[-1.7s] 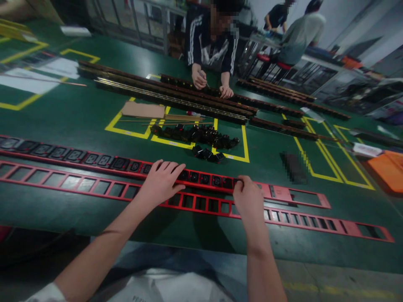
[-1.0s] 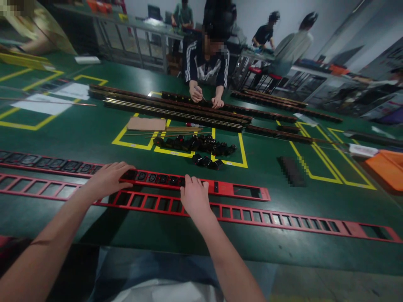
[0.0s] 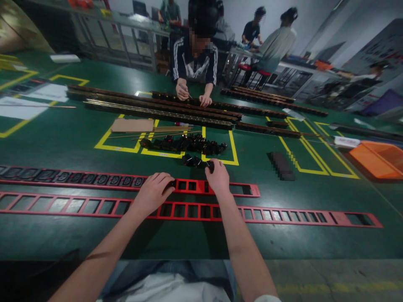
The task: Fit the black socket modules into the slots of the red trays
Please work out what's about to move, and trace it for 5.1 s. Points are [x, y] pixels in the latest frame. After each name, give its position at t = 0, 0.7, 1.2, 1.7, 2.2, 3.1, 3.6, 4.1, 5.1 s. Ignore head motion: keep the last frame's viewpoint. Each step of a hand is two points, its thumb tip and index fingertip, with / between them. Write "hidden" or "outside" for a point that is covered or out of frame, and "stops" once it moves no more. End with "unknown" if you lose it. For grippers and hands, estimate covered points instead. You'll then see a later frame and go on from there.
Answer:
black socket module: [210, 165] [204, 168] [200, 168] [200, 171] [203, 172] [205, 172] [191, 179] [188, 173] hidden
right hand: [209, 167]/[209, 160] [206, 166]/[203, 164] [197, 176]/[199, 163] [198, 173]/[198, 164] [199, 173]/[197, 170] [195, 175]/[202, 171] [187, 185]/[188, 173] [193, 179]/[193, 177] [214, 152]/[213, 146]

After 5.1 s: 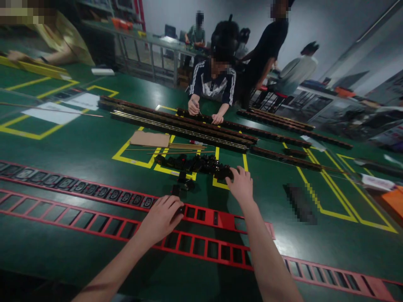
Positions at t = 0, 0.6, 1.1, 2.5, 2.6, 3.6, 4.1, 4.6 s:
black socket module: [229, 174] [219, 194] [206, 203] [194, 210] [191, 211] [188, 210] stops
right hand: [226, 178]/[225, 171] [218, 198]/[221, 186] [202, 208]/[210, 206] [194, 215]/[194, 203] [192, 217]/[191, 205] stops

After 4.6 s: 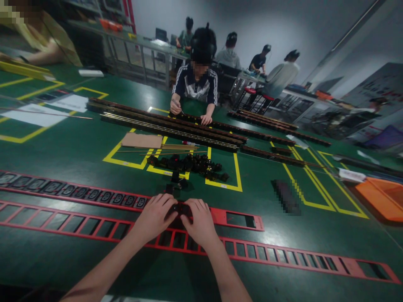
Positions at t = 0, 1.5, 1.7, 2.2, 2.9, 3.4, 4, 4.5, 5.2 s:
black socket module: hidden [215, 175] [217, 176] [205, 206] [195, 210] [191, 209] stops
left hand: [174, 211]/[177, 205] [182, 212]/[187, 204] [182, 212]/[187, 205] [181, 212]/[186, 204] [182, 215]/[186, 204] stops
right hand: [185, 215]/[183, 205] [213, 180]/[215, 170] [215, 178]/[215, 173] [203, 208]/[203, 197] [195, 216]/[193, 203] [194, 216]/[191, 203] [195, 217]/[192, 205] [194, 218]/[191, 206] [199, 216]/[194, 208]

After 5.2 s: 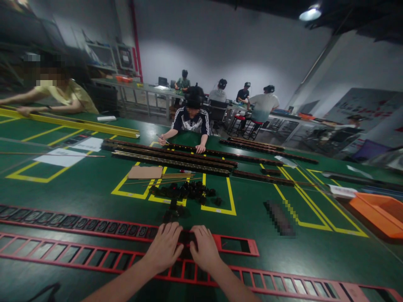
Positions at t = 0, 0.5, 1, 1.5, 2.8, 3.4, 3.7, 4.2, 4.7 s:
left hand: [181, 242]/[182, 229] [176, 240]/[179, 231] [177, 240]/[180, 232] [186, 221]/[184, 226] [184, 218]/[183, 227] [193, 221]/[193, 208] [184, 247]/[201, 232] [185, 229]/[205, 224] [183, 227]/[203, 215]
right hand: [194, 243]/[189, 234] [196, 241]/[193, 235] [195, 236]/[193, 235] [195, 219]/[195, 224] [199, 219]/[200, 226] [200, 211]/[202, 203] [192, 242]/[185, 216] [198, 225]/[183, 220] [197, 220]/[183, 217]

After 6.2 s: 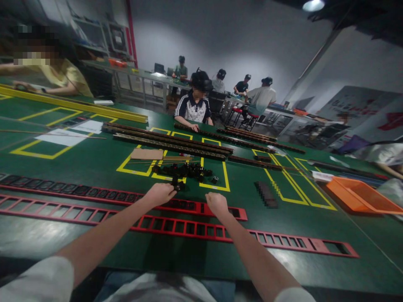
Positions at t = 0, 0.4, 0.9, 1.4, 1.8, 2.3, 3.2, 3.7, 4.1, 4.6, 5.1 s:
red slotted tray filled with black modules: [92, 192] [92, 192] [92, 192] [96, 191] [113, 192] [122, 194] [137, 196] [141, 198] [144, 199] [157, 202] [162, 203]
black socket module: [183, 205] [183, 205] [183, 205] [185, 205] [204, 207] hidden hidden hidden hidden hidden hidden
black socket module: [191, 206] [191, 206] [191, 206] [192, 207] [211, 208] hidden hidden hidden hidden hidden hidden
left hand: [174, 193]/[170, 194] [168, 212]/[170, 200] [169, 212]/[170, 200] [169, 210]/[169, 198] [169, 208]/[168, 196] [170, 209]/[168, 198] [170, 209]/[169, 199] [170, 209]/[169, 199] [170, 209]/[170, 198] [170, 210]/[170, 197] [169, 213]/[170, 199]
right hand: [208, 196]/[210, 200] [200, 211]/[202, 203] [200, 215]/[200, 202] [201, 214]/[202, 203] [221, 216]/[220, 204] [206, 214]/[204, 200] [205, 215]/[202, 202] [202, 215]/[200, 201] [188, 216]/[189, 203] [204, 217]/[202, 204] [198, 218]/[198, 204]

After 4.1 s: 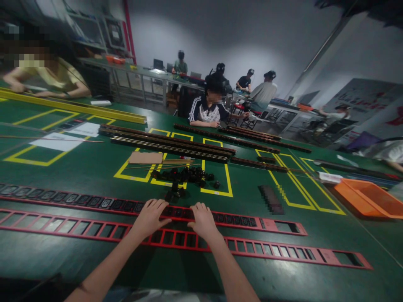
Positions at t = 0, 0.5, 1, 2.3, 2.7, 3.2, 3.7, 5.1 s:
red slotted tray filled with black modules: [142, 208] [156, 211] [161, 212] [167, 201] [163, 192] [170, 196] [170, 196] [164, 196]
empty red slotted tray: [171, 238] [171, 238] [171, 238] [171, 238] [171, 238] [171, 238] [171, 238] [174, 216]
left hand: [170, 217]/[170, 205] [171, 218]/[170, 204] [169, 221]/[170, 206] [154, 206]/[158, 195] [157, 197]/[160, 187] [158, 201]/[162, 190] [158, 201]/[158, 191] [161, 221]/[162, 209]
right hand: [189, 223]/[190, 209] [207, 225]/[204, 211] [200, 226]/[199, 211] [200, 215]/[203, 203] [200, 205]/[202, 194] [202, 209]/[204, 198] [206, 207]/[206, 196] [202, 226]/[202, 212]

